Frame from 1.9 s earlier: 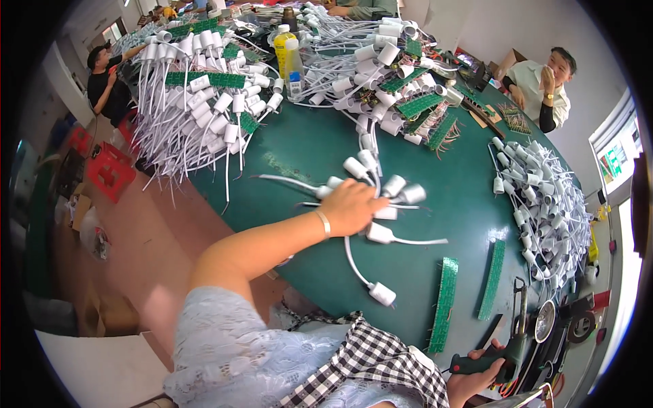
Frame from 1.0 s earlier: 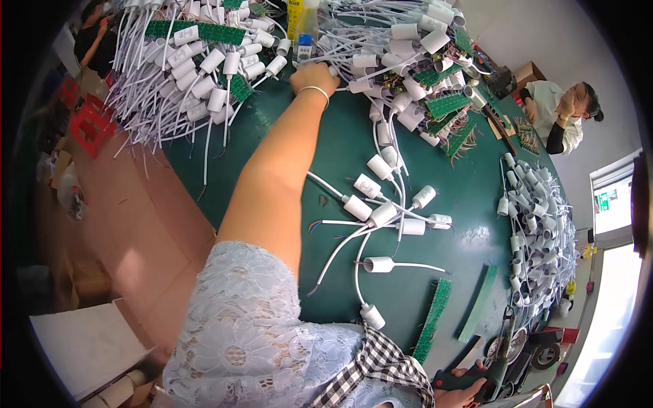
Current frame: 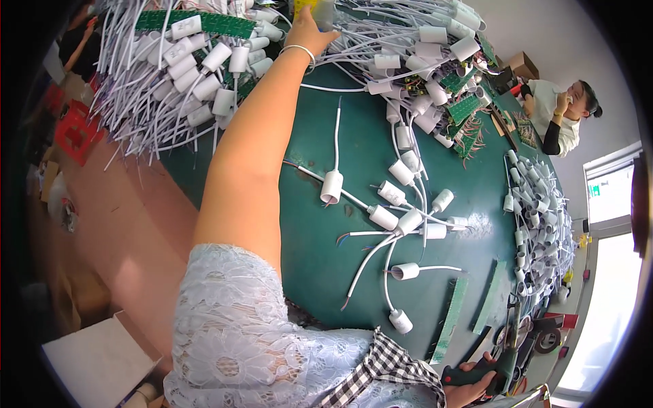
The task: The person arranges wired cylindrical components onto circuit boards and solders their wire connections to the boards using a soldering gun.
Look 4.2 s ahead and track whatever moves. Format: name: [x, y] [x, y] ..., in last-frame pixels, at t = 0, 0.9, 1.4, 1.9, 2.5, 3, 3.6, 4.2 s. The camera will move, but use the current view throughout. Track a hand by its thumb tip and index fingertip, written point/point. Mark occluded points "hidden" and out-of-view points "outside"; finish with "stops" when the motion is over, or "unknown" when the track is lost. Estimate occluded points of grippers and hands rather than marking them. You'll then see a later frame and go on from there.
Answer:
green soldering gun: [505, 365] [516, 350] [511, 351] [505, 353] [503, 344] [502, 349] [501, 354] [502, 356]
clear plastic bottle: [324, 12] [308, 33] stops
white wired cylinder: hidden hidden hidden hidden hidden hidden [299, 101] [331, 196]
left hand: [328, 30]/[308, 13] [353, 80]/[363, 72] [343, 56]/[351, 39] [348, 46]/[349, 37] [343, 62]/[343, 60] [341, 92]/[341, 82] [302, 130]/[324, 107] [309, 118]/[322, 93]
right hand: [492, 372]/[486, 358] [502, 363]/[493, 349] [491, 363]/[482, 350] [489, 360]/[486, 349] [485, 358]/[482, 342] [489, 356]/[483, 344] [493, 358]/[489, 345] [493, 361]/[490, 348]

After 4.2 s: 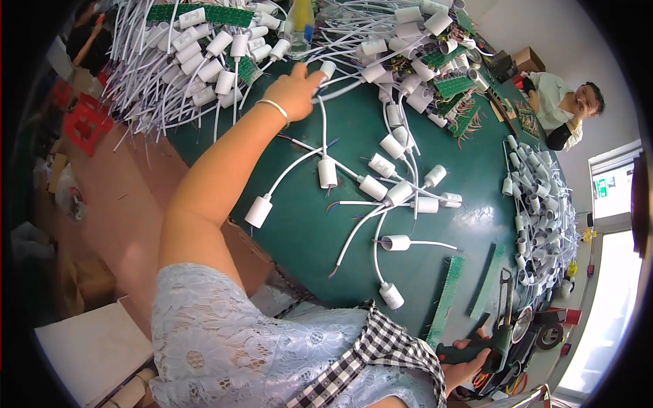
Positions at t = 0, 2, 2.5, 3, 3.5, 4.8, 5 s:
green soldering gun: [500, 345] [496, 343] [496, 343] [511, 316] [501, 339] [489, 356] [492, 347]
white wired cylinder: hidden [408, 297] [408, 297] [408, 297] [408, 297] [410, 223] [440, 255]
white wired cylinder: [325, 71] [330, 126] [314, 135] stops
left hand: [306, 98]/[319, 75] [360, 165]/[342, 159] [370, 247]/[387, 213] [386, 158]/[388, 140] [360, 132]/[365, 104] [393, 219]/[411, 211] [424, 241]/[449, 228]
right hand: [491, 349]/[488, 335] [488, 347]/[485, 334] [487, 350]/[484, 338] [493, 335]/[488, 321] [491, 346]/[488, 332] [469, 357]/[468, 348] [466, 354]/[468, 341]

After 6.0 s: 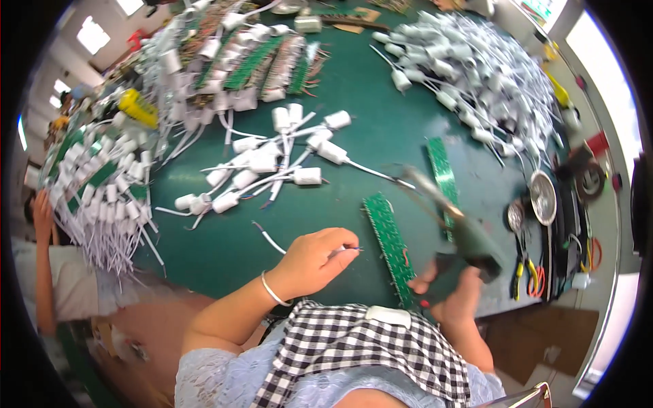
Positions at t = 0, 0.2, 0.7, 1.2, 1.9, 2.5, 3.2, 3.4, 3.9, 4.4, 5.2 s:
green soldering gun: [469, 241] [432, 237] [426, 246] [488, 264] [441, 266] [437, 266] [438, 264] [438, 261] [566, 295] [512, 259] [515, 243]
white wired cylinder: [335, 251] [349, 255] [374, 279] [343, 212] [348, 211] [352, 210] [352, 211] [349, 211] [337, 198] [342, 197] [345, 212]
left hand: [355, 256]/[353, 246] [365, 262]/[364, 256] [388, 285]/[386, 279] [352, 214]/[351, 211] unknown
right hand: [469, 265]/[439, 250] [398, 271]/[398, 263] [395, 278]/[399, 268] [463, 280]/[461, 263] [425, 289]/[425, 276] [423, 291]/[424, 273] [422, 289]/[424, 273] [423, 287]/[425, 271] [541, 299]/[551, 283] [493, 281]/[504, 256] [492, 273]/[492, 241]

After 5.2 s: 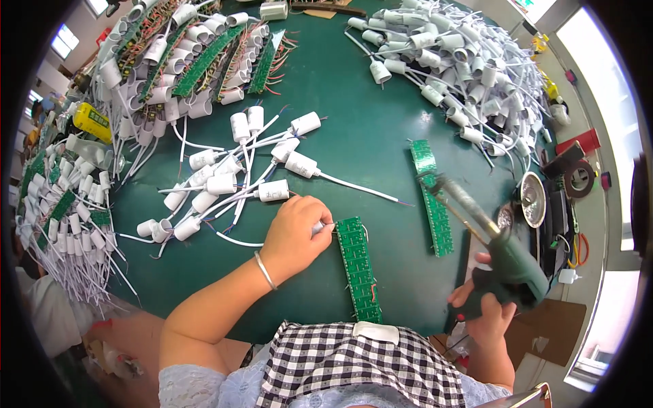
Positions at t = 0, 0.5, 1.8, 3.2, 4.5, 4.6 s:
green soldering gun: [510, 260] [436, 279] [478, 275] [490, 260] [479, 254] [473, 258]
white wired cylinder: [317, 227] [319, 231] hidden [321, 210] stops
left hand: [327, 229]/[323, 223] [326, 232]/[325, 227] [328, 228]/[326, 224] [84, 245]/[108, 147] [318, 245]/[316, 242] [312, 230]/[311, 224]
right hand: [485, 295]/[483, 255] [419, 309]/[415, 283] [454, 296]/[451, 271] [469, 284]/[471, 260] [462, 274]/[455, 256] [453, 285]/[450, 264]

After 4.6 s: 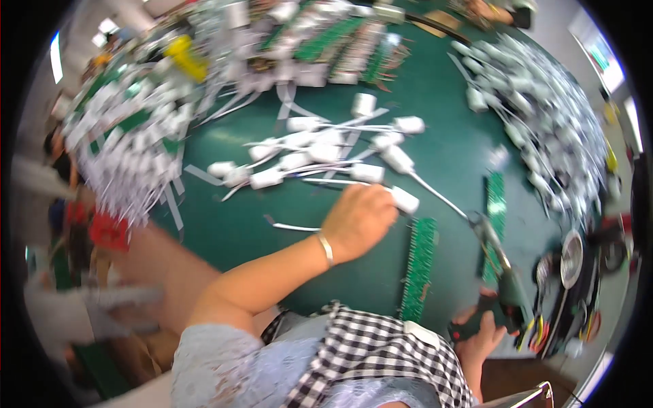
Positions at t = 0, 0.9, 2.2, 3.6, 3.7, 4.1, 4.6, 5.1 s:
green soldering gun: [510, 294] [475, 305] [484, 304] [473, 303] [472, 302] [468, 303] [487, 305] [494, 302]
left hand: [387, 223]/[389, 218] [400, 223]/[408, 222] [399, 228]/[407, 225] [403, 228]/[409, 224] [403, 228]/[409, 224] [402, 229]/[407, 226] [404, 228]/[408, 223] [415, 220]/[417, 208]
right hand: [487, 312]/[489, 294] [451, 325]/[456, 303] [457, 320]/[463, 299] [451, 321]/[453, 304] [451, 321]/[451, 305] [448, 321]/[449, 307] [458, 321]/[464, 298] [469, 318]/[476, 297]

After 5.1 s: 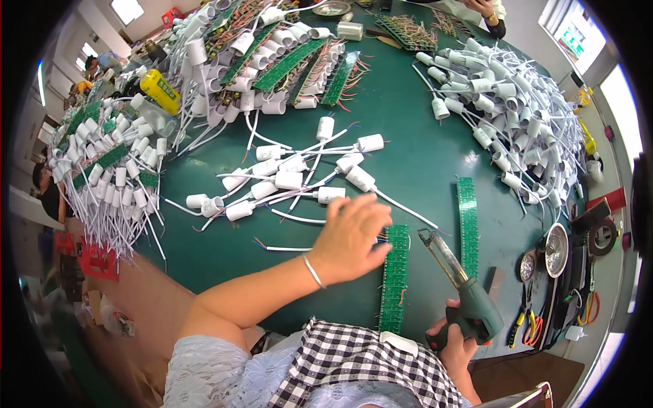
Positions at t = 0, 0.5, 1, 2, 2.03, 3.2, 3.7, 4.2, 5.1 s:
green soldering gun: [475, 304] [474, 305] [469, 305] [445, 312] [445, 312] [455, 315] [447, 316] [442, 317] [476, 304]
white wired cylinder: [370, 143] [373, 127] [345, 269] hidden hidden hidden hidden hidden hidden
left hand: [381, 234]/[381, 222] [380, 139]/[378, 120] [359, 280]/[363, 272] [371, 249]/[371, 249] [371, 249]/[371, 249] [372, 256]/[374, 254] [370, 251]/[371, 250] unknown
right hand: [451, 323]/[456, 301] [451, 323]/[456, 302] [446, 327]/[455, 300] [429, 334]/[426, 318] [429, 334]/[426, 318] [432, 336]/[439, 309] [427, 336]/[430, 316] [427, 337]/[426, 324] [453, 322]/[458, 301]

